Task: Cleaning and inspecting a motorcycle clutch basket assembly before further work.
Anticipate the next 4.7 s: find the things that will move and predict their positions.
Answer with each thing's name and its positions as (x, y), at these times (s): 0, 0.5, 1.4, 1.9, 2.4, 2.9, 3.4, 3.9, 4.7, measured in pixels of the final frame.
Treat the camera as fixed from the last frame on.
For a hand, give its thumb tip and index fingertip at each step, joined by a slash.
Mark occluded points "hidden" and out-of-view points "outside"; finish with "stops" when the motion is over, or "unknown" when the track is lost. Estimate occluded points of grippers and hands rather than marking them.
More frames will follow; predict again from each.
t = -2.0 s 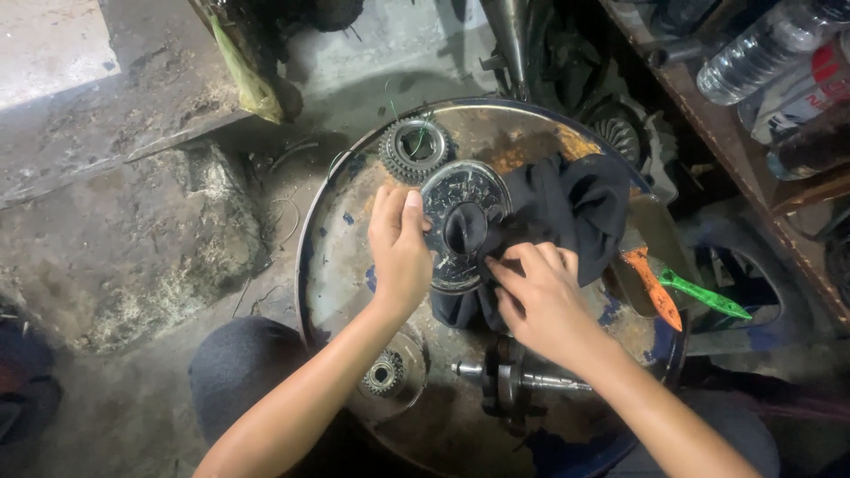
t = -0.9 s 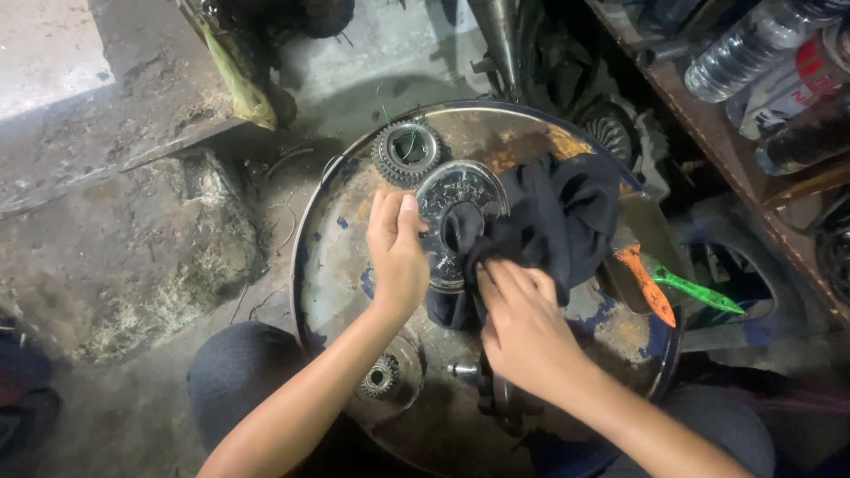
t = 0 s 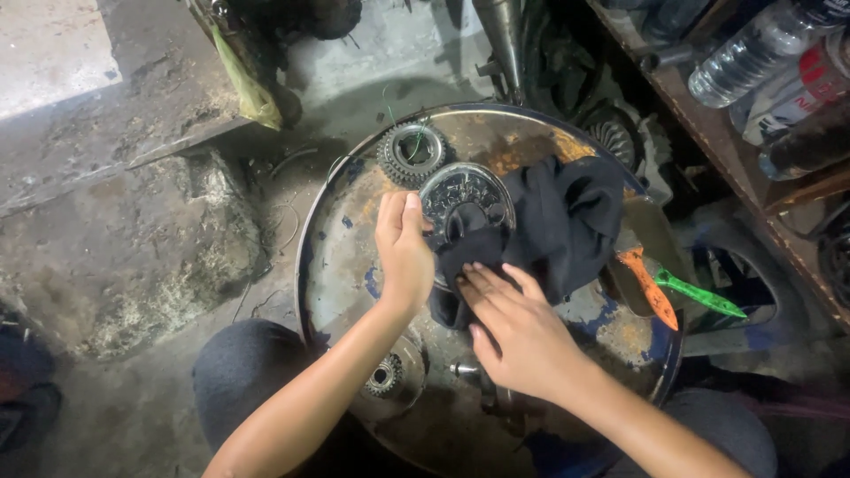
round metal clutch plate: (466, 223) (463, 225) (461, 225) (462, 228) (473, 229) (474, 229) (482, 241) (491, 261) (490, 254)
dark cloth rag: (550, 230) (551, 229) (547, 230) (552, 231) (554, 231) (560, 223) (561, 222) (554, 212) (555, 213)
left hand: (408, 198)/(421, 230) (401, 195)/(420, 207) (399, 196)/(417, 204) (395, 195)/(413, 203) (412, 200)/(428, 212) (413, 191)/(431, 206) (427, 202)/(442, 217) (460, 224)/(468, 248) (451, 217)/(459, 244)
right hand: (472, 327)/(460, 284) (504, 309)/(490, 266) (606, 217)/(550, 209) (497, 321)/(483, 285) (494, 323)/(462, 305) (542, 281)/(519, 254) (532, 278)/(528, 260) (548, 249)/(549, 241) (538, 252)/(545, 249)

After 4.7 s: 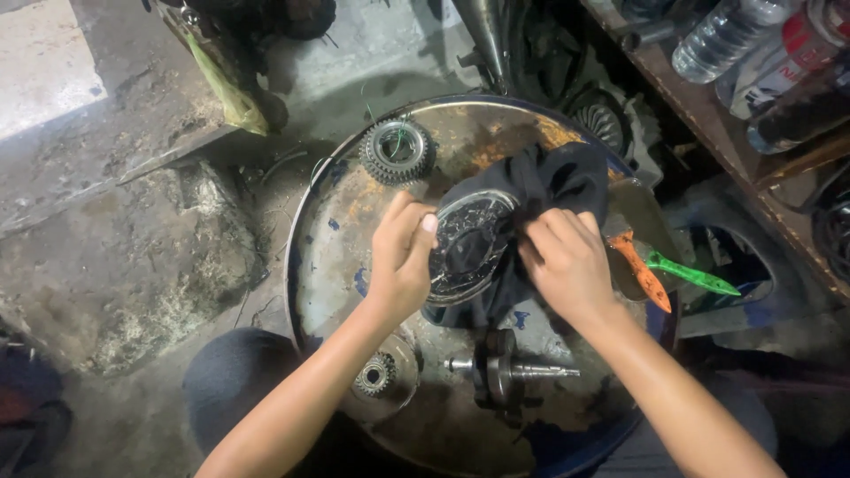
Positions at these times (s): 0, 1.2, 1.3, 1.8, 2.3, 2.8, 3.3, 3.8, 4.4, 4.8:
round metal clutch plate: (469, 248) (455, 245) (452, 239) (454, 245) (456, 247) (451, 236) (451, 237) (456, 246) stops
left hand: (427, 213)/(438, 240) (415, 212)/(421, 242) (407, 208)/(413, 237) (417, 212)/(420, 239) (417, 212)/(425, 240) (399, 201)/(408, 234) (399, 198)/(410, 234) (410, 203)/(417, 239) stops
right hand: (523, 242)/(529, 239) (496, 256)/(504, 206) (493, 257)/(501, 209) (497, 251)/(500, 208) (503, 249)/(500, 212) (501, 248)/(499, 220) (504, 245)/(507, 222) (503, 249)/(504, 209) (507, 249)/(505, 204) (502, 249)/(504, 212)

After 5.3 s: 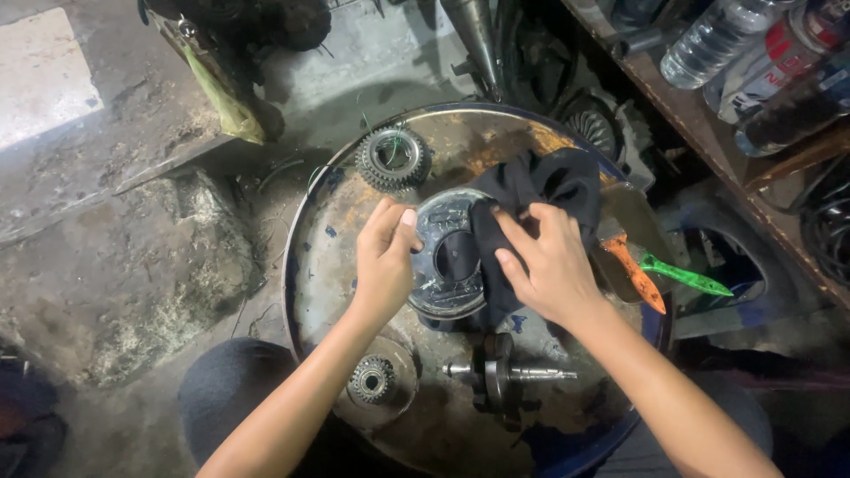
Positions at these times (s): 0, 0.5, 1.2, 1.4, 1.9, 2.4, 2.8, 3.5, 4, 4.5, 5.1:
round metal clutch plate: (454, 254) (452, 252) (456, 258) (447, 242) (435, 230) (430, 225) (448, 235) (452, 235) (464, 244) (468, 242) (471, 243)
dark cloth rag: (531, 204) (531, 206) (534, 220) (532, 220) (532, 223) (528, 225) (537, 226) (539, 219) stops
left hand: (406, 210)/(415, 246) (405, 211)/(412, 247) (415, 216)/(424, 251) (394, 199)/(406, 230) (371, 195)/(390, 206) (362, 193)/(380, 201) (380, 191)/(400, 201) (381, 196)/(405, 203) (470, 250)/(420, 174) (482, 271)/(466, 222) (488, 275)/(470, 212)
right hand: (503, 251)/(502, 219) (497, 253)/(496, 216) (469, 301)/(462, 240) (484, 289)/(472, 235) (490, 295)/(472, 260) (527, 250)/(507, 241) (543, 228)/(531, 213) (525, 238)/(521, 222) (526, 241)/(523, 233) stops

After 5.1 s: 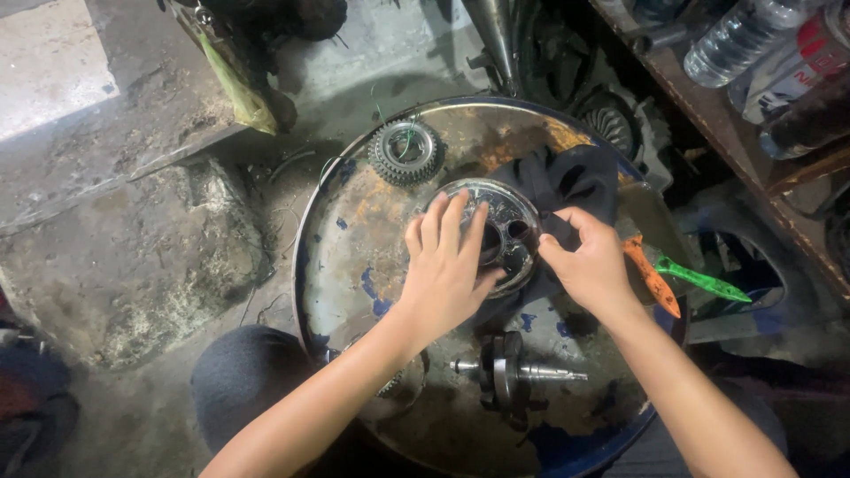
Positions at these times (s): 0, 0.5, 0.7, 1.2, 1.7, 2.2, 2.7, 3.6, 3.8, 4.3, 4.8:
round metal clutch plate: (483, 239) (486, 243) (485, 244) (485, 241) (462, 232) (467, 248) (434, 212) (474, 245) (475, 245) (461, 229) (469, 244)
left hand: (500, 271)/(483, 207) (512, 308)/(479, 191) (512, 309)/(481, 192) (509, 303)/(481, 191) (443, 264)/(466, 181) (429, 249)/(499, 219) (380, 198)/(470, 165) (445, 224)/(483, 188) (469, 252)/(475, 187) (442, 239)/(458, 184) (450, 257)/(477, 195)
right hand: (545, 236)/(541, 233) (538, 237)/(539, 233) (537, 242)/(538, 237) (539, 241)/(539, 232) (640, 188)/(646, 168) (604, 203)/(602, 193) (608, 205)/(601, 193) (530, 254)/(521, 244) (509, 278)/(503, 268) (498, 293)/(492, 286) (490, 272)/(503, 278)

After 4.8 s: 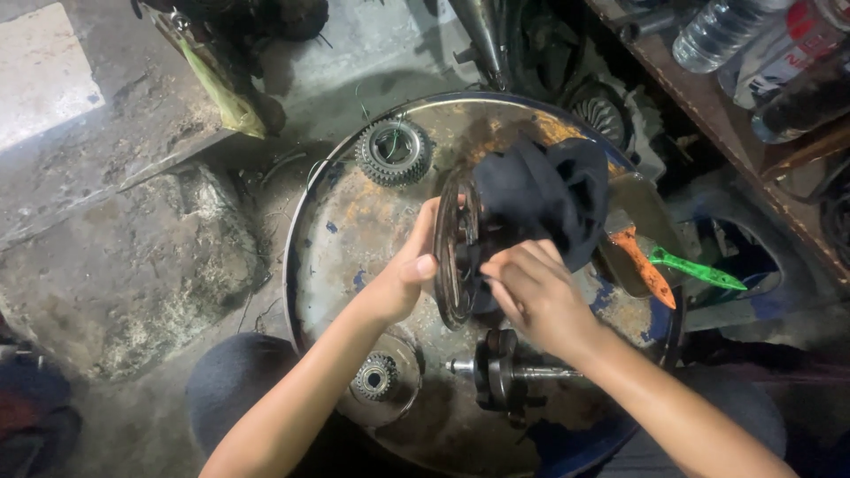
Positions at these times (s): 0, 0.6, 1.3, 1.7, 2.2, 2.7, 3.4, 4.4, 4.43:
round metal clutch plate: (457, 247) (492, 284) (489, 259) (466, 232) (458, 228) (466, 232) (454, 225) (443, 232) (442, 231)
left hand: (437, 262)/(465, 197) (484, 334)/(505, 213) (523, 329)/(476, 188) (506, 291)/(440, 163) (500, 293)/(428, 159) (502, 300)/(453, 168) (489, 294)/(423, 163) (421, 238)/(445, 177) (418, 235)/(445, 176)
right hand: (479, 275)/(493, 280) (526, 246)/(520, 242) (536, 243)/(525, 229) (525, 268)/(506, 249) (540, 277)/(511, 226) (572, 291)/(528, 225) (531, 293)/(490, 268) (496, 336)/(479, 266) (498, 333)/(481, 265)

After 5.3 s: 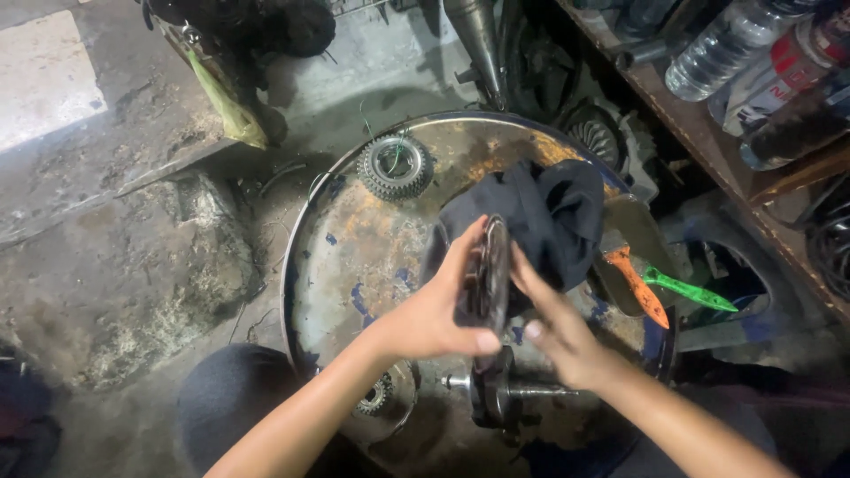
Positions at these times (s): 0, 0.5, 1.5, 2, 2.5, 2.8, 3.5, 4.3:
round metal clutch plate: (491, 281) (494, 284) (483, 275) (472, 266) (477, 268) (477, 269) (492, 291) (471, 264)
left hand: (497, 348)/(483, 218) (504, 365)/(491, 229) (490, 349)/(483, 216) (488, 337)/(472, 204) (486, 337)/(474, 209) (491, 339)/(474, 210) (502, 367)/(500, 231) (492, 335)/(466, 199)
right hand: (527, 326)/(515, 248) (596, 252)/(535, 233) (591, 275)/(543, 222) (570, 306)/(535, 220) (591, 277)/(533, 220) (591, 282)/(528, 220) (593, 275)/(527, 217) (582, 301)/(516, 235)

